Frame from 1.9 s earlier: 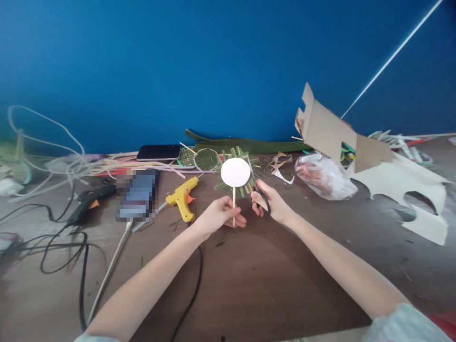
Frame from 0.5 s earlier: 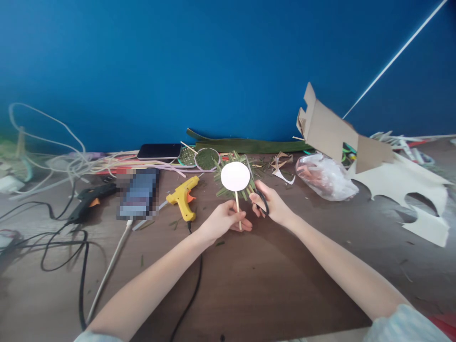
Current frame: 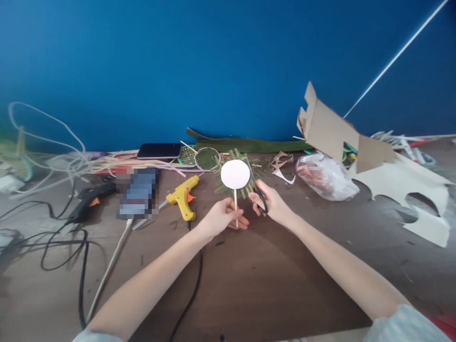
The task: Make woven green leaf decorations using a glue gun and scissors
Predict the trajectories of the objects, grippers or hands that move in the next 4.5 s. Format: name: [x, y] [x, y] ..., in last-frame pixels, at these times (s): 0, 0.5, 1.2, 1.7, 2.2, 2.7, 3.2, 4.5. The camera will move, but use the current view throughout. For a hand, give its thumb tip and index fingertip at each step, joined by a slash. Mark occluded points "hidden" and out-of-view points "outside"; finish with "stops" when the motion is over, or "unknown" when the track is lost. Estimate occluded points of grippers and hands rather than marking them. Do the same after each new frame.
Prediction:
left hand: [248, 210]/[237, 212] [243, 210]/[234, 211] [247, 211]/[235, 212] [244, 210]/[234, 212] [243, 212]/[234, 213] [237, 210]/[231, 212] [236, 209]/[229, 210] [233, 209]/[231, 207]

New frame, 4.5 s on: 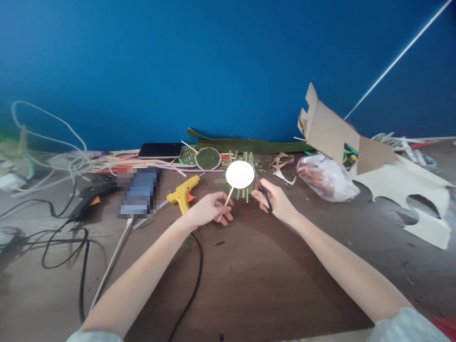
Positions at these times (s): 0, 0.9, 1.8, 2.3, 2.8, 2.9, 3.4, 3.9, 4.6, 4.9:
left hand: [234, 209]/[231, 207] [234, 205]/[230, 213] [229, 203]/[227, 211] [230, 204]/[227, 213] [228, 204]/[226, 212] [227, 203]/[225, 211] [227, 201]/[224, 210] [228, 202]/[223, 211] [225, 201]/[222, 209] [223, 199]/[221, 207]

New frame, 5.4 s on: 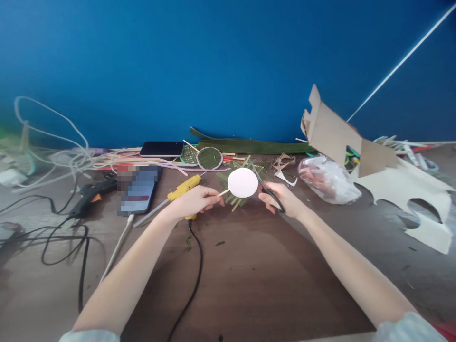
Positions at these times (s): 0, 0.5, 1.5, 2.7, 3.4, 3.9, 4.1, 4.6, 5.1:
white disc on a stick with woven green leaf strips: [243, 182] [243, 183] [242, 182] [241, 183] [242, 189] stops

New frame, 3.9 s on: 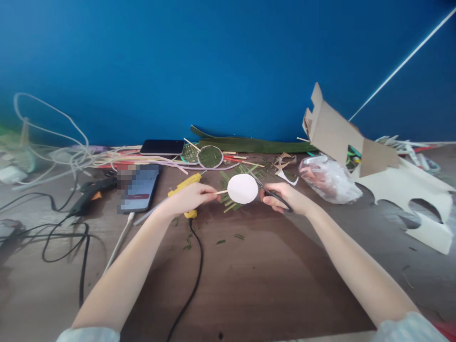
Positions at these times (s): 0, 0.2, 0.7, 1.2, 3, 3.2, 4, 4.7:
white disc on a stick with woven green leaf strips: [243, 189] [244, 189] [243, 190] [243, 190] [242, 184] [242, 184] [241, 183] [240, 179]

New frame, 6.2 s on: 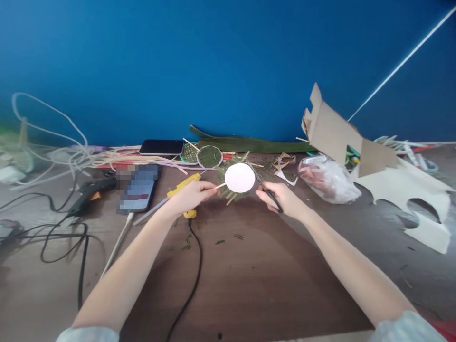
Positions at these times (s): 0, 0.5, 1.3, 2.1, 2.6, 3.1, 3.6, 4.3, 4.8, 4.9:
white disc on a stick with woven green leaf strips: [239, 178] [240, 178] [233, 167] [250, 198] [250, 183] [230, 177] [227, 175] [234, 183] stops
black-handled scissors: [264, 188] [265, 188] [266, 184] [269, 179] [279, 178] [265, 185] [256, 191] stops
left hand: [218, 190]/[217, 198] [219, 190]/[217, 198] [214, 185]/[215, 191] [225, 201]/[223, 204] [225, 179]/[225, 176] [223, 178]/[224, 177] [219, 178]/[221, 176] [228, 184]/[227, 185] stops
right hand: [255, 195]/[264, 199] [260, 195]/[266, 200] [257, 191]/[263, 194] [258, 194]/[262, 192] [261, 185]/[260, 184] [255, 187]/[253, 187] [247, 202]/[248, 198] stops

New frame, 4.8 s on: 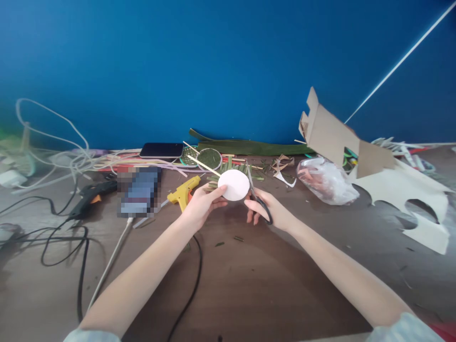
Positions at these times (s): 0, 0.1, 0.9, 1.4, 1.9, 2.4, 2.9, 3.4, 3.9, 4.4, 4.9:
left hand: [228, 187]/[227, 186] [228, 186]/[227, 187] [227, 186]/[227, 187] [228, 189]/[226, 189] [227, 185]/[226, 185] [234, 194]/[231, 188] [232, 193]/[231, 189] stops
right hand: [243, 204]/[246, 202] [242, 204]/[246, 203] [244, 205]/[250, 206] [245, 200]/[251, 205] [244, 204]/[250, 207] [248, 204]/[252, 209] stops

